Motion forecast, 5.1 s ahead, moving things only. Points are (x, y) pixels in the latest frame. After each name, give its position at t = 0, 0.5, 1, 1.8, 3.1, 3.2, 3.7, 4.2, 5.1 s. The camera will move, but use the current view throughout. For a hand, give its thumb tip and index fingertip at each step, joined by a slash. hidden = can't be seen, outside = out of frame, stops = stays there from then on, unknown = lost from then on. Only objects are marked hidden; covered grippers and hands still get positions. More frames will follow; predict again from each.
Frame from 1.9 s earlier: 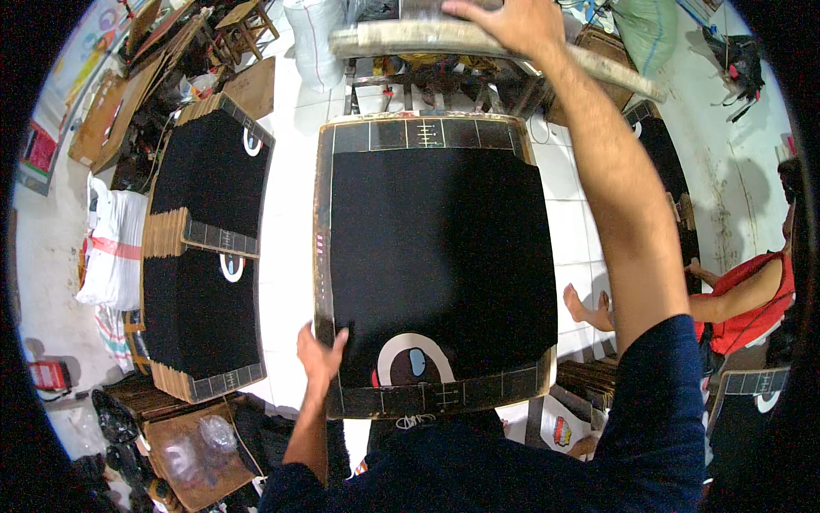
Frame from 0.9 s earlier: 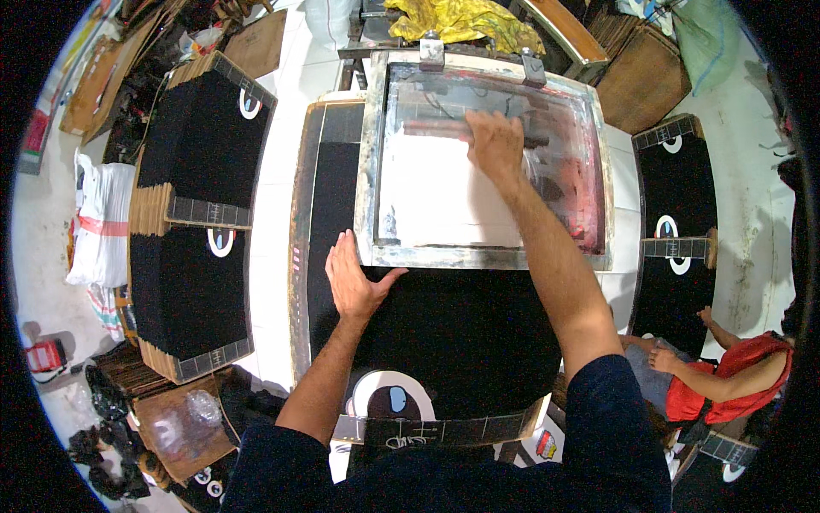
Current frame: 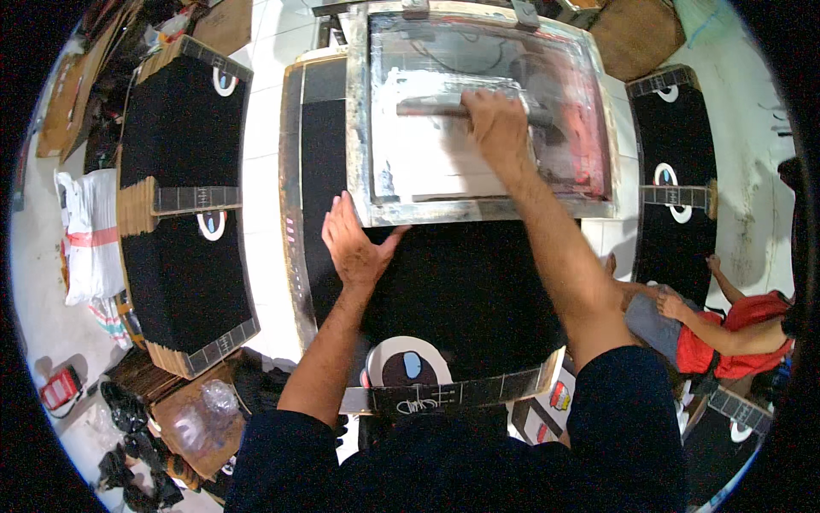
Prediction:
hinged screen-printing frame: (482, 115) (487, 119) (481, 118) (481, 115) outside outside outside (502, 63) (490, 108)
wooden squeegee: (474, 112) (480, 165) (485, 152) (474, 167) hidden hidden hidden hidden (477, 192)
board with black printed shirt: (425, 254) (425, 254) (425, 254) (425, 254) (467, 211) (473, 208) (703, 165) stops
left hand: (406, 226)/(342, 193) (406, 219)/(339, 178) (399, 219)/(347, 189) (398, 220)/(348, 191) (353, 336)/(357, 339) (354, 330)/(359, 331) (381, 319)/(387, 317) (351, 146)/(389, 113) (330, 212)/(348, 202)
right hand: (473, 114)/(471, 102) (481, 176)/(471, 158) (480, 164)/(479, 141) (488, 181)/(481, 161) unknown

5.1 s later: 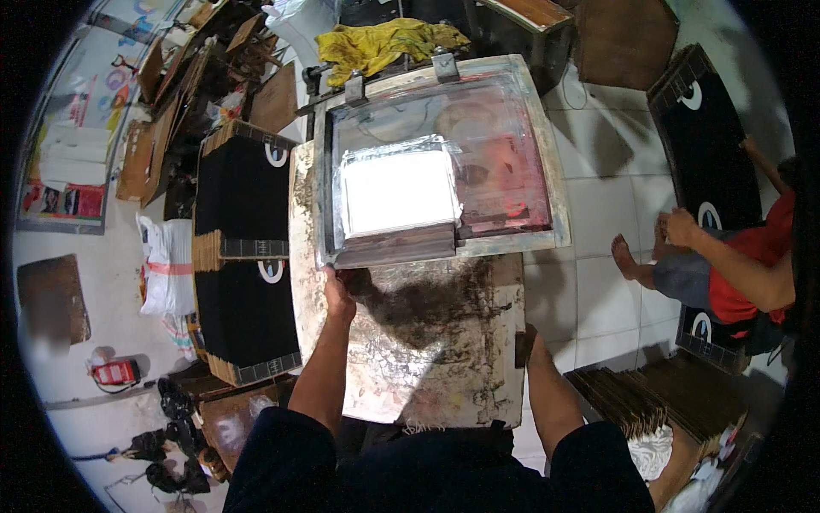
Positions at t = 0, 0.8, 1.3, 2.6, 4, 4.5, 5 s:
hinged screen-printing frame: (436, 167) (424, 170) (412, 175) (403, 165) stops
black tape strip: (520, 349) (587, 294) (481, 247) hidden hidden hidden hidden
left hand: (323, 265)/(343, 257) (335, 261)/(358, 263) (341, 260)/(367, 252) (265, 317)/(269, 318) (252, 261)/(260, 274) unknown
right hand: (503, 316)/(492, 323) (663, 243)/(670, 233) (480, 245)/(483, 254) (264, 255)/(264, 249) (259, 118)/(248, 119) (262, 113)/(257, 121) (248, 107)/(246, 117)

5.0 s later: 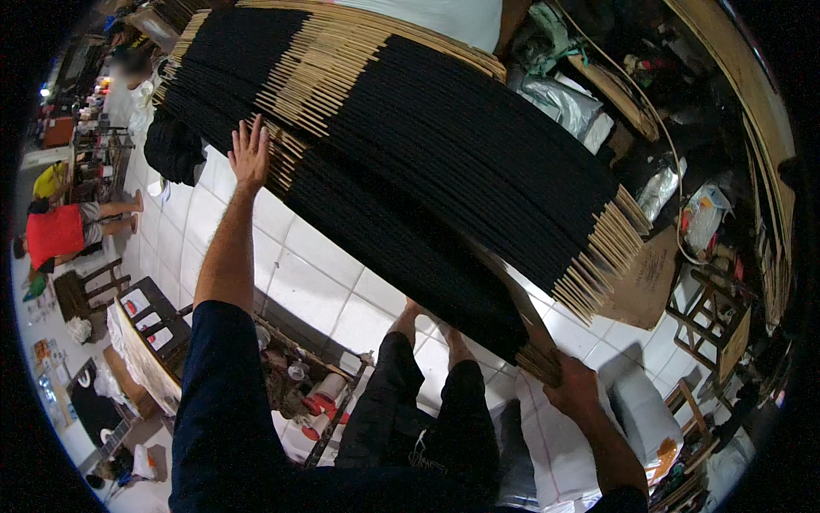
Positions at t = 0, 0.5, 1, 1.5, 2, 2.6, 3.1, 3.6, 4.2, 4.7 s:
stack of boards with black shirts: (404, 263) (451, 292) (430, 319) (414, 323) (455, 348) (512, 430) (485, 449) (424, 443) (256, 355) (201, 288)
left hand: (265, 134)/(256, 117) (264, 147)/(268, 126) (314, 217)/(309, 208) (317, 228)/(315, 237) (307, 320)/(304, 312) (408, 457)/(407, 457) (426, 485)/(429, 489) (458, 495)/(461, 492) (431, 429)/(442, 427) (341, 365)/(359, 359)
right hand: (549, 386)/(555, 355) (564, 399)/(572, 379) (547, 408)/(550, 394) (533, 389)/(535, 391) (597, 348)/(602, 344) (650, 308)/(651, 305) (605, 302)/(611, 295) (435, 275)/(445, 257) (185, 239)/(191, 231) (174, 223)/(177, 217)

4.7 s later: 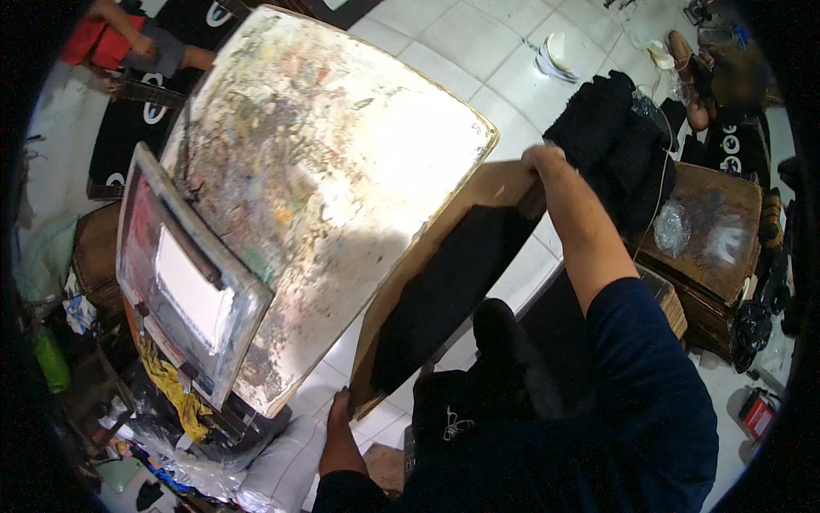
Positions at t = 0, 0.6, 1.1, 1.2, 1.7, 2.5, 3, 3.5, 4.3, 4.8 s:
stack of boards with black shirts: (442, 289) (421, 242) (406, 209) (405, 208) (442, 175) stops
stack of boards with black shirts: (557, 327) (557, 327) (557, 327) (557, 327) (564, 319) (552, 312) (528, 300) (501, 272) (469, 238) (461, 272)
left hand: (346, 384)/(351, 390) (316, 354)/(331, 348) (292, 320)/(308, 314) (296, 321)/(309, 317) (405, 337)/(397, 332) (540, 310)/(530, 299) (647, 248)/(625, 242) (658, 224)/(636, 222) (618, 196)/(620, 194) (616, 263)/(616, 252)
right hand: (528, 175)/(531, 172) (539, 99)/(540, 115) (517, 393)/(512, 394) (505, 418)/(503, 419) (506, 430)/(514, 434) (501, 433)/(502, 432) (485, 439)/(476, 431) (464, 412)/(462, 398) (427, 369)/(421, 364) (390, 402)/(383, 395)

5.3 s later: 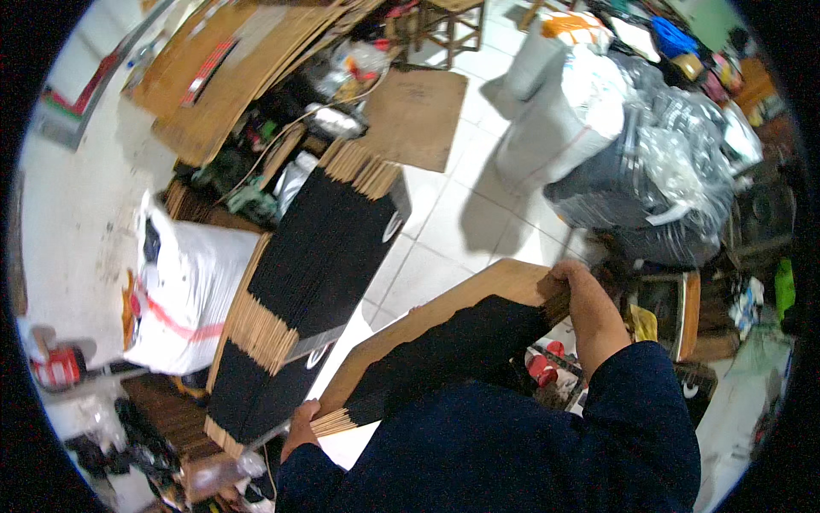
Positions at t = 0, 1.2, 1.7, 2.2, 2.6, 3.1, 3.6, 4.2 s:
stack of boards with black shirts: (436, 346) (528, 210) (503, 210) (454, 325) (443, 400) (408, 450) (406, 465) (425, 510)
left hand: (314, 399)/(310, 404) (371, 160)/(359, 165) (407, 92)/(397, 90) (495, 141)/(491, 133) (530, 239)/(528, 228) (508, 308)/(508, 293) (468, 337)/(465, 326) (501, 401)/(490, 404)
right hand: (550, 288)/(555, 281) (609, 287)/(608, 293) (537, 333)/(533, 337) (397, 410)/(393, 406) (346, 448)/(342, 443) (337, 460)/(336, 455) (349, 488)/(346, 484) outside/(383, 509)

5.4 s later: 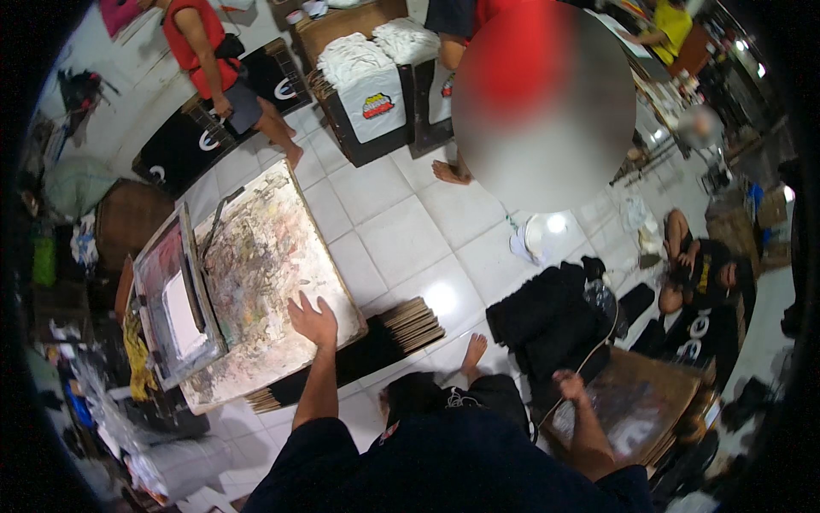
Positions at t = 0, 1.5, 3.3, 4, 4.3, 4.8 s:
hinged screen-printing frame: (177, 298) (176, 300) (89, 296) (105, 309) stops
wooden squeegee: (195, 295) (195, 295) hidden (75, 335) (73, 322) hidden
board with black printed shirt: hidden hidden (349, 395) (226, 351) (215, 330) (234, 316)
left hand: (318, 300)/(300, 292) (244, 365)/(253, 360) (378, 394)/(379, 398) (253, 283)/(250, 285) (215, 274)/(210, 291) (322, 406)/(336, 390)
right hand: (554, 373)/(551, 375) (212, 276)/(190, 277) (45, 297)/(43, 298) (78, 329)/(68, 313) stops

